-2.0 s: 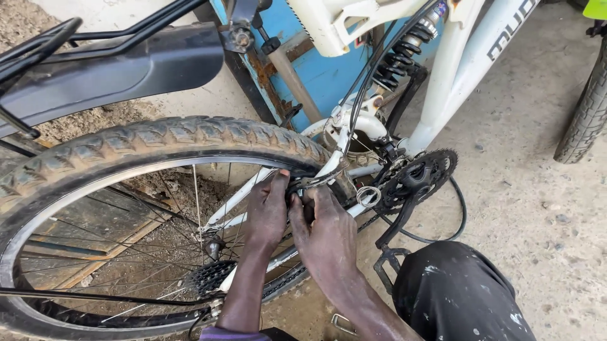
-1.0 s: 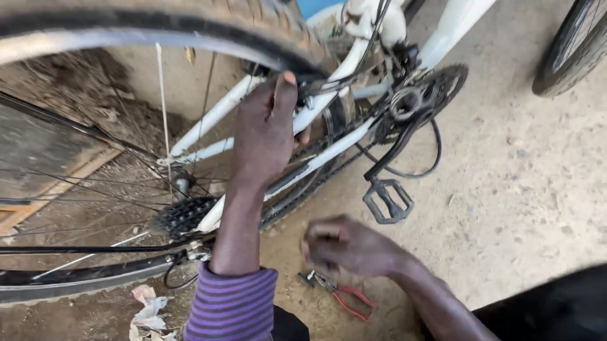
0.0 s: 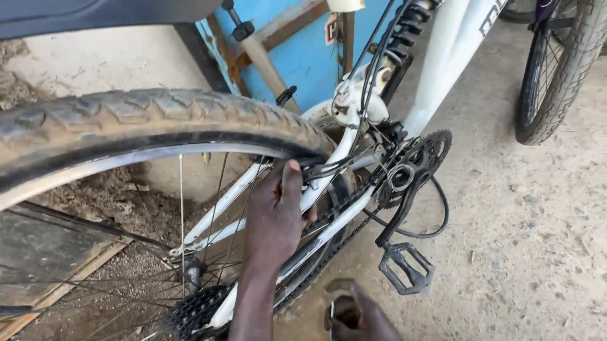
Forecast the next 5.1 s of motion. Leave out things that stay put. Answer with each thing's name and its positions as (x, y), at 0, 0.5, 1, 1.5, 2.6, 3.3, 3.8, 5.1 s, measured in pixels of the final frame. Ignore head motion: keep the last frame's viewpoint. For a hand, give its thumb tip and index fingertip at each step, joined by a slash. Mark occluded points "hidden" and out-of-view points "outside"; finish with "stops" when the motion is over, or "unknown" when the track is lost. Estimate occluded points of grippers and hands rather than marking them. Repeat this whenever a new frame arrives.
silver L-shaped hex key: (332, 311) (343, 211) (336, 208) (336, 215) (328, 208) (329, 219) (333, 220) (327, 202)
left hand: (295, 166)/(315, 167) (294, 167)/(315, 183) (292, 168)/(306, 200) (290, 170)/(309, 196) (293, 168)/(313, 178) (293, 173)/(310, 200) (292, 171)/(305, 178) (299, 171)/(310, 183)
right hand: (329, 322)/(323, 289) (353, 230)/(367, 231) (346, 225)/(363, 231) (340, 239)/(350, 236) (348, 224)/(335, 245) (328, 250)/(334, 208) (352, 234)/(340, 235) (319, 268)/(330, 207)

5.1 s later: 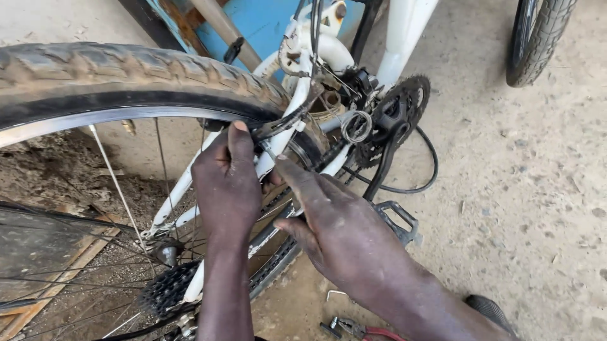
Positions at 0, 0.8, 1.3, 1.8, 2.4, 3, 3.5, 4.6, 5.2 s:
silver L-shaped hex key: (273, 155) (289, 173) (278, 177) (276, 169) (281, 168) (277, 160) (275, 166) (276, 147) (266, 152)
bicycle brake arm with black pad: (266, 131) (263, 128) (266, 127) (261, 131) (264, 129) (265, 120) (266, 129) (259, 116) (257, 112)
left hand: (241, 124)/(263, 139) (237, 121)/(246, 173) (236, 123)/(243, 171) (232, 124)/(239, 170) (245, 142)/(251, 133) (256, 131)/(265, 158) (241, 137)/(252, 149) (246, 126)/(256, 157) (246, 126)/(253, 166)
right hand: (271, 228)/(278, 161) (322, 172)/(277, 195) (297, 199)/(285, 178) (291, 191)/(277, 191) (295, 181)/(270, 183) (279, 162)/(263, 175) (285, 173)/(263, 172) (275, 146)/(268, 163) (269, 161)/(272, 165)

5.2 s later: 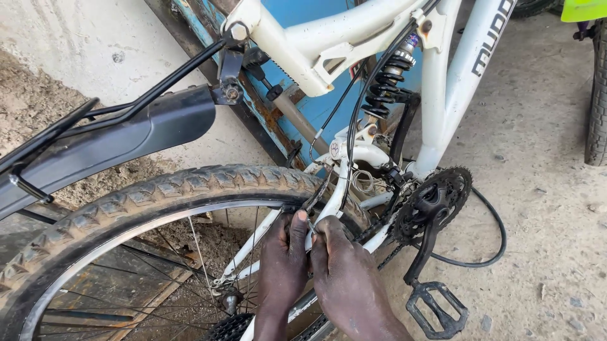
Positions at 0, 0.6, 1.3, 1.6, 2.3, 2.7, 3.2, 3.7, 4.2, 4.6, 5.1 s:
left hand: (302, 214)/(304, 242) (300, 212)/(316, 223) (300, 211)/(315, 229) (298, 213)/(310, 222) (298, 216)/(314, 239) (299, 216)/(314, 241) (297, 215)/(314, 222) (297, 217)/(308, 219) (297, 217)/(312, 240) (297, 218)/(309, 249) (298, 216)/(310, 250)
right hand: (316, 241)/(318, 244) (293, 242)/(296, 247) (304, 234)/(309, 244) (315, 242)/(311, 247) (318, 245)/(295, 244) (318, 266)/(322, 268) (311, 264)/(318, 262) (304, 270)/(311, 268) (308, 262)/(332, 266) (308, 259)/(331, 277) (308, 258)/(332, 272)

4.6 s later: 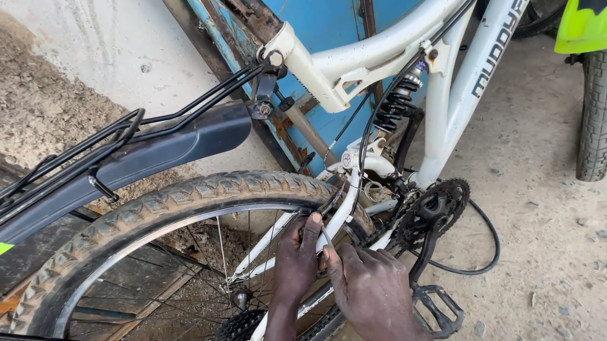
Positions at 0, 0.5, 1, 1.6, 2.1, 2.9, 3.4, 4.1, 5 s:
silver L-shaped hex key: (328, 241) (330, 237) (336, 248) (369, 225) (374, 241) (366, 242) (326, 229) stops
left hand: (317, 217)/(326, 246) (318, 216)/(327, 246) (319, 217)/(331, 236) (321, 215)/(327, 222) stops
right hand: (327, 254)/(345, 270) (326, 253)/(346, 266) (354, 240)/(347, 282) (375, 249)/(355, 260) (376, 244)/(375, 272) (370, 247)/(372, 255) (332, 236)/(335, 239) (327, 235)/(329, 229) (332, 235)/(327, 226)

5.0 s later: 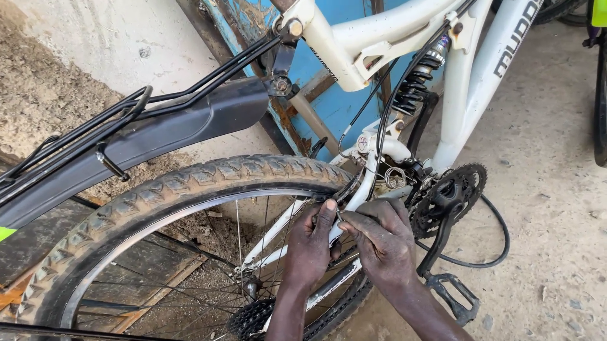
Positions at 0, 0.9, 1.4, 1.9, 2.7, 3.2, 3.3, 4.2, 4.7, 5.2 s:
silver L-shaped hex key: (340, 217) (340, 217) (351, 220) (412, 223) hidden hidden hidden hidden hidden (385, 170)
bicycle brake arm with black pad: (341, 194) (341, 195) (346, 196) (347, 200) (337, 201) (334, 208) (332, 209) (338, 202) (338, 200) (338, 206)
left hand: (333, 206)/(343, 213) (332, 204)/(344, 224) (332, 199)/(325, 202) (333, 213)/(338, 217) (330, 207)/(323, 218) (315, 201)/(329, 207) (316, 198)/(327, 209) (319, 194)/(328, 203) (321, 193)/(334, 213) (322, 213)/(328, 208)
right hand: (349, 223)/(344, 213) (342, 225)/(347, 212) (357, 227)/(353, 218) (392, 223)/(391, 218) (344, 196)/(349, 178) (351, 194)/(354, 163) (353, 194)/(355, 163) (358, 187)/(361, 160) (361, 184)/(361, 156) (363, 199)/(364, 157)

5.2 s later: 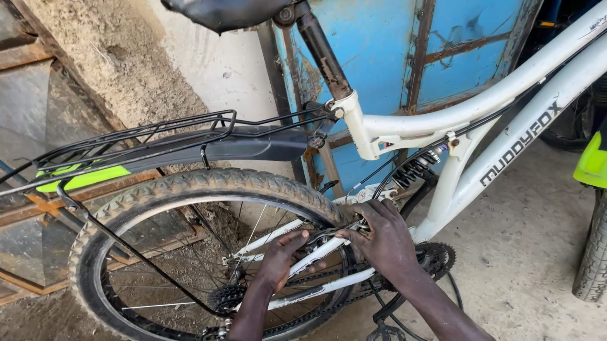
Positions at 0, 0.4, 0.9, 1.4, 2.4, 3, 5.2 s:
silver L-shaped hex key: (358, 223) (348, 227) (380, 225) (411, 223) (411, 217) (405, 220) (371, 268)
bicycle brake arm with black pad: (321, 235) (317, 238) (326, 228) (337, 231) (327, 239) (328, 239) (337, 239)
left hand: (308, 235)/(314, 234) (304, 236)/(316, 234) (314, 226)/(324, 223) (325, 228)/(343, 223) (323, 231)/(327, 229) (326, 232)/(327, 230) (324, 229)/(332, 227)
right hand: (337, 236)/(349, 209) (337, 236)/(346, 221) (384, 215)/(365, 212) (401, 218)/(388, 221) (414, 204)/(399, 218) (406, 215)/(405, 231) (371, 273)/(345, 244)

